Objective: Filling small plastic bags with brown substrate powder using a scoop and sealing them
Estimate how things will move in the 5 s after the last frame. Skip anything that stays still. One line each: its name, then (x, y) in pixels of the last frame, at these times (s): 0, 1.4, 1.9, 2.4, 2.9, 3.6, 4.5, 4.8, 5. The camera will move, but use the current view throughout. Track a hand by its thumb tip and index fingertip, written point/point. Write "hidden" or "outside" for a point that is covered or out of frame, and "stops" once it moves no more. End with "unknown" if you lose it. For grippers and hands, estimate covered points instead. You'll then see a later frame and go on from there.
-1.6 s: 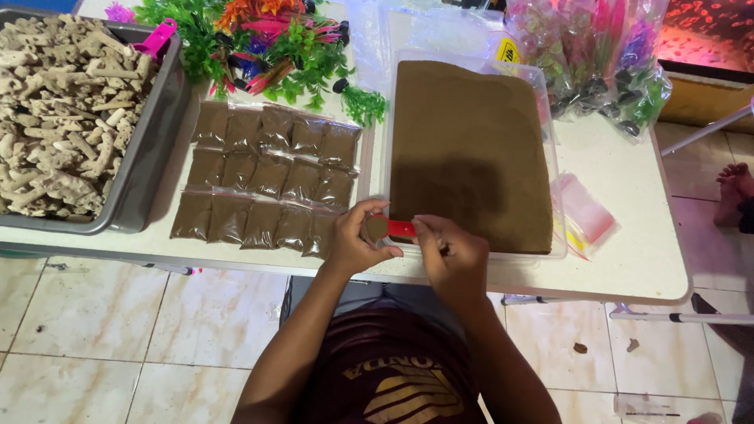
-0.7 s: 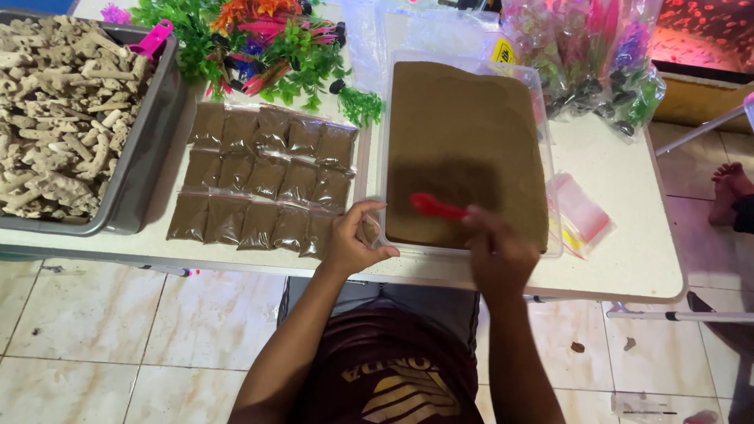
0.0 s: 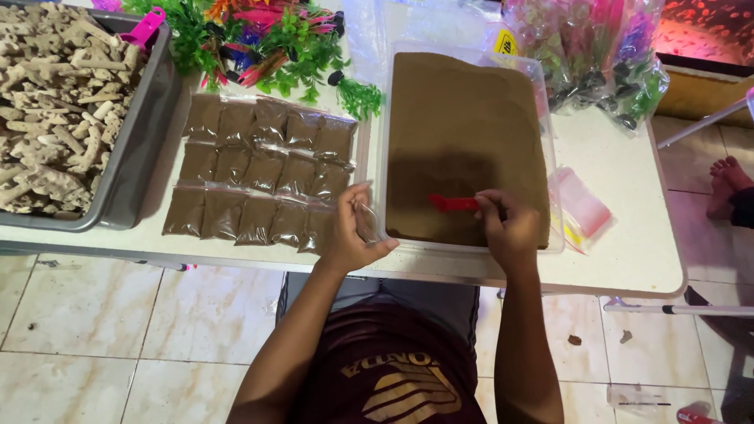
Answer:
red plastic scoop: (457, 204) (464, 203) (445, 204) (398, 215) (394, 218) (387, 225) (458, 205) (476, 215) (489, 222)
small zip bag of brown powder: (365, 219) (368, 220) (368, 221) (368, 224) (369, 224) (370, 224) (350, 215) (417, 195) (433, 196)
left hand: (399, 242)/(362, 186) (402, 243)/(370, 194) (400, 249)/(369, 193) (400, 247)/(371, 194) (400, 245)/(371, 193) (402, 246)/(371, 191) (304, 205)/(349, 153) (377, 183)/(428, 144) (413, 188)/(452, 143)
right hand: (481, 197)/(478, 197) (497, 191)/(491, 189) (484, 192)/(477, 191) (435, 199)/(430, 199) (423, 213)/(420, 209) (402, 233)/(395, 229) (491, 202)/(500, 200) (414, 248)/(436, 184) (406, 232)/(428, 187)

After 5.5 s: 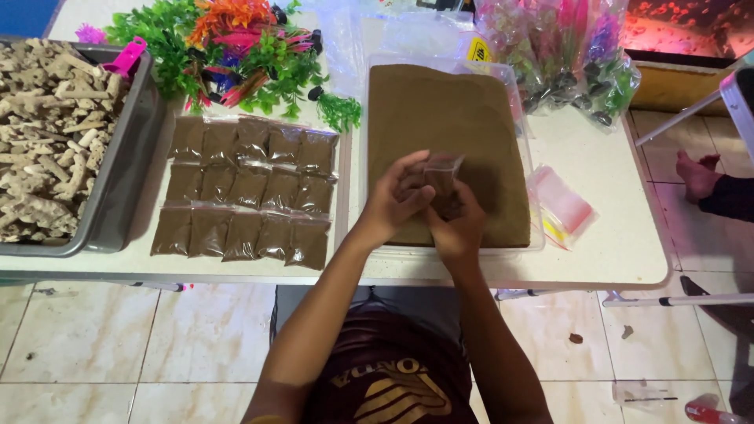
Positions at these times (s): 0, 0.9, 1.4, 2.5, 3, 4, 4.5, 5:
small zip bag of brown powder: (437, 184) (422, 205) (421, 213) stops
left hand: (435, 192)/(426, 150) (418, 182)/(427, 184) (432, 200)/(431, 196) (432, 204)/(429, 199) (431, 204)/(429, 201) (426, 198)/(427, 196) (414, 189)/(423, 190) (419, 192)/(419, 186)
right hand: (421, 200)/(439, 181) (441, 194)/(438, 193) (439, 198)/(435, 199) (442, 201)/(440, 202) (440, 202)/(436, 203) (438, 203)/(437, 206) (441, 205)/(437, 204) (446, 200)/(443, 201)

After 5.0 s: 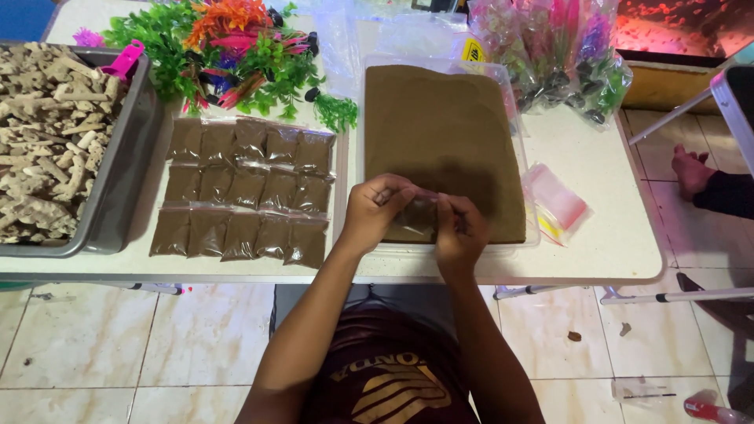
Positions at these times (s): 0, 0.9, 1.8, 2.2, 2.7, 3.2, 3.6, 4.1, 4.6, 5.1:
small zip bag of brown powder: (417, 213) (409, 207) (325, 184) (188, 192) (181, 180) stops
left hand: (417, 191)/(416, 185) (408, 181)/(411, 179) (342, 175)/(331, 163) (195, 173)/(191, 181) (182, 159)/(168, 154) (201, 178)/(183, 160) (273, 177)/(267, 163) (408, 189)/(398, 205) (405, 185)/(393, 201) (398, 191)/(398, 198)
right hand: (443, 198)/(440, 199) (409, 214)/(426, 194) (405, 220)/(441, 177) (401, 223)/(417, 193) (400, 220)/(413, 196) (399, 219)/(411, 195) (398, 218)/(409, 200) (440, 202)/(446, 198) (556, 242)/(557, 238) (536, 219)/(539, 202)

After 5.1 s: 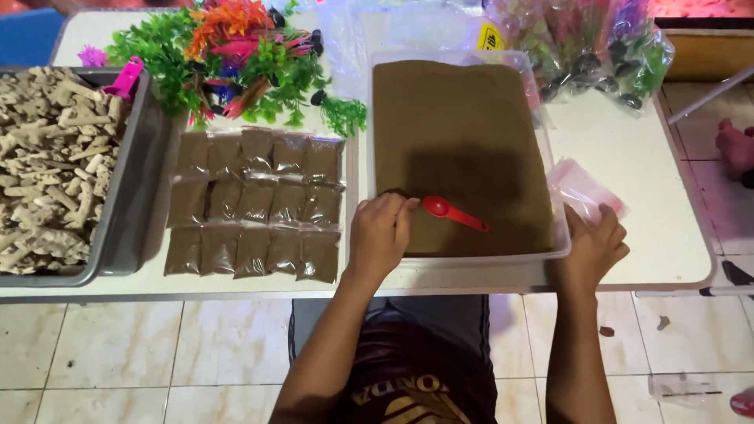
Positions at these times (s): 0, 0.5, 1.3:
right hand: (561, 225)/(564, 206) (575, 221)/(585, 214) (575, 234)/(580, 225)

